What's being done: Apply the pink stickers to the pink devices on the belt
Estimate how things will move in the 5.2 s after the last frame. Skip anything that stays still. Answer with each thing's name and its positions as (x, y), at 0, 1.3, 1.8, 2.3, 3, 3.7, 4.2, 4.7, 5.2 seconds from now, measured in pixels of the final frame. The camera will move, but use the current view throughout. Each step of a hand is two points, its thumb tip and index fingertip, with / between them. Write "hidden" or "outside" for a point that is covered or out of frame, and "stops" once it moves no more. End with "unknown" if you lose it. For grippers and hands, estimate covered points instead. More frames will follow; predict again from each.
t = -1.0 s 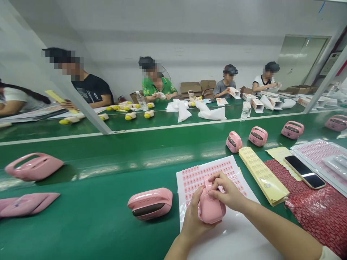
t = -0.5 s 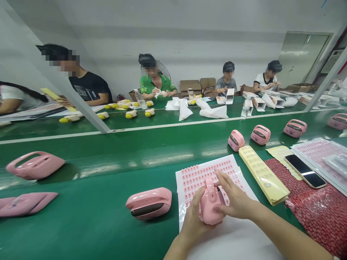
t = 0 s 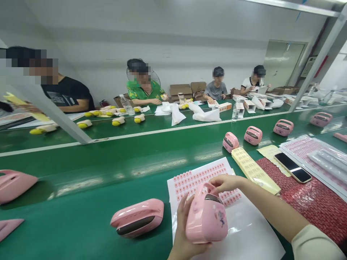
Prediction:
pink device with handle: (207, 215) (235, 139) stops
pink device with handle: (230, 142) (218, 157) hidden hidden (198, 204) (198, 204) (198, 205) (187, 206) (185, 200)
left hand: (209, 246)/(184, 195) (195, 210)/(197, 192) unknown
right hand: (210, 196)/(213, 194) (226, 152)/(221, 154) (251, 185)/(249, 183) (261, 183)/(262, 185) (253, 181)/(255, 184) (200, 201)/(205, 203) (202, 199)/(204, 200) (255, 170)/(256, 174) (260, 174)/(262, 172)

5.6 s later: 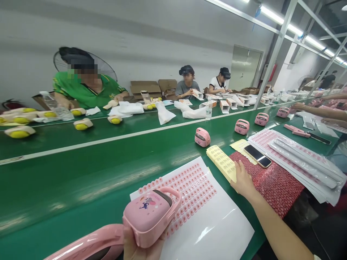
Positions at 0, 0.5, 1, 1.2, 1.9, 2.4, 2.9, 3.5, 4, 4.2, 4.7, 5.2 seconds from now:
pink device with handle: (150, 214) (142, 216) (150, 216) (150, 215) (154, 214) (155, 214) (163, 214) (183, 212) (187, 216) stops
left hand: (120, 223)/(138, 201) (109, 228)/(130, 203) (120, 231)/(134, 209) (123, 231)/(139, 204) (138, 223)/(153, 201) (137, 225)/(152, 200) (137, 231)/(145, 212) (192, 226)/(170, 202) (192, 232)/(176, 203) (194, 232)/(178, 202) stops
right hand: (232, 181)/(233, 162) (231, 179)/(234, 161) (162, 179)/(158, 179) (168, 172)/(166, 174) (165, 202)/(166, 208) (162, 209)/(168, 183) (159, 181)/(158, 178) (177, 202)/(180, 203) (186, 209)/(183, 213) (189, 210)/(183, 214) (187, 208)/(188, 212) (193, 207)/(184, 212)

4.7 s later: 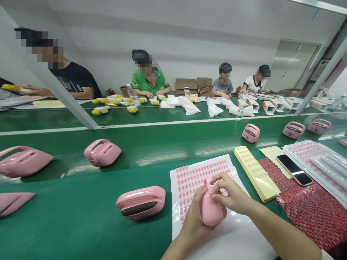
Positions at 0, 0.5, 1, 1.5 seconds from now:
right hand: (212, 197)/(213, 200) (217, 198)/(210, 200) (218, 204)/(204, 192) (208, 189)/(203, 178)

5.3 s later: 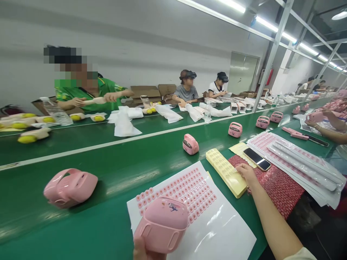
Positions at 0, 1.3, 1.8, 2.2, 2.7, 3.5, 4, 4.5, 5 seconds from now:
pink device with handle: (162, 225) (164, 222) (162, 222) (153, 222) (100, 243) (121, 232) (122, 233) (125, 231) (110, 237)
left hand: (138, 235)/(155, 208) (153, 219)/(163, 208) (131, 227)/(143, 211) (123, 242)/(136, 215) outside/(99, 225) outside/(132, 206) (97, 255)/(131, 207) (94, 258)/(124, 217) outside/(114, 220)
right hand: (237, 167)/(238, 170) (174, 217)/(173, 222) (234, 164)/(234, 167) (233, 170)/(233, 169) (155, 191)/(151, 188) (132, 218)/(132, 226) (131, 234)/(133, 206) (151, 195)/(145, 186) (147, 190)/(150, 191)

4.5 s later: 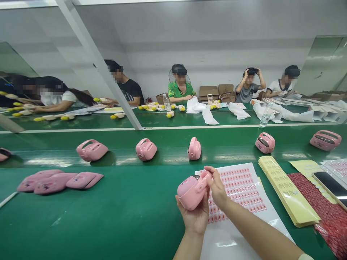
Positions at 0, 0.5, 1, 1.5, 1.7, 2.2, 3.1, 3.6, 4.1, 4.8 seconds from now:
pink device with handle: (194, 191) (188, 190) (233, 205) (235, 207) (235, 208) (235, 207) (238, 202) (237, 144) (260, 145) (260, 145)
pink device with handle: (194, 149) (194, 149) (194, 149) (194, 149) (194, 149) (194, 149) (194, 149) (194, 149) (221, 146) (218, 199)
left hand: (179, 197)/(194, 181) (172, 196)/(189, 180) (230, 221)/(218, 188) (231, 226)/(223, 193) (232, 227)/(224, 194) (232, 225)/(225, 194) (230, 221)/(215, 188) (231, 216)/(231, 199) (231, 223)/(234, 204) (184, 202)/(196, 186)
right hand: (210, 175)/(207, 166) (204, 169)/(205, 171) (220, 183)/(221, 189) (229, 197)/(229, 202) (230, 197)/(230, 203) (236, 209)/(228, 196) (234, 181)/(241, 183) (238, 144)/(239, 143) (209, 150)/(212, 149) (266, 189)/(265, 181)

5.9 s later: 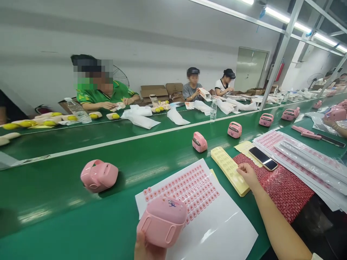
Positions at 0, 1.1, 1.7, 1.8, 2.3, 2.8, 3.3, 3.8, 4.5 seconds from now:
pink device with handle: (163, 220) (145, 234) (152, 225) (153, 224) (112, 249) (84, 249) (77, 254) outside (79, 252)
right hand: (237, 169)/(239, 171) (178, 215)/(177, 218) (235, 168)/(236, 171) (236, 170)/(236, 172) (176, 183)/(173, 180) (149, 189)/(148, 193) (135, 220)/(138, 222) (135, 226)/(137, 200) (150, 190)/(149, 191)

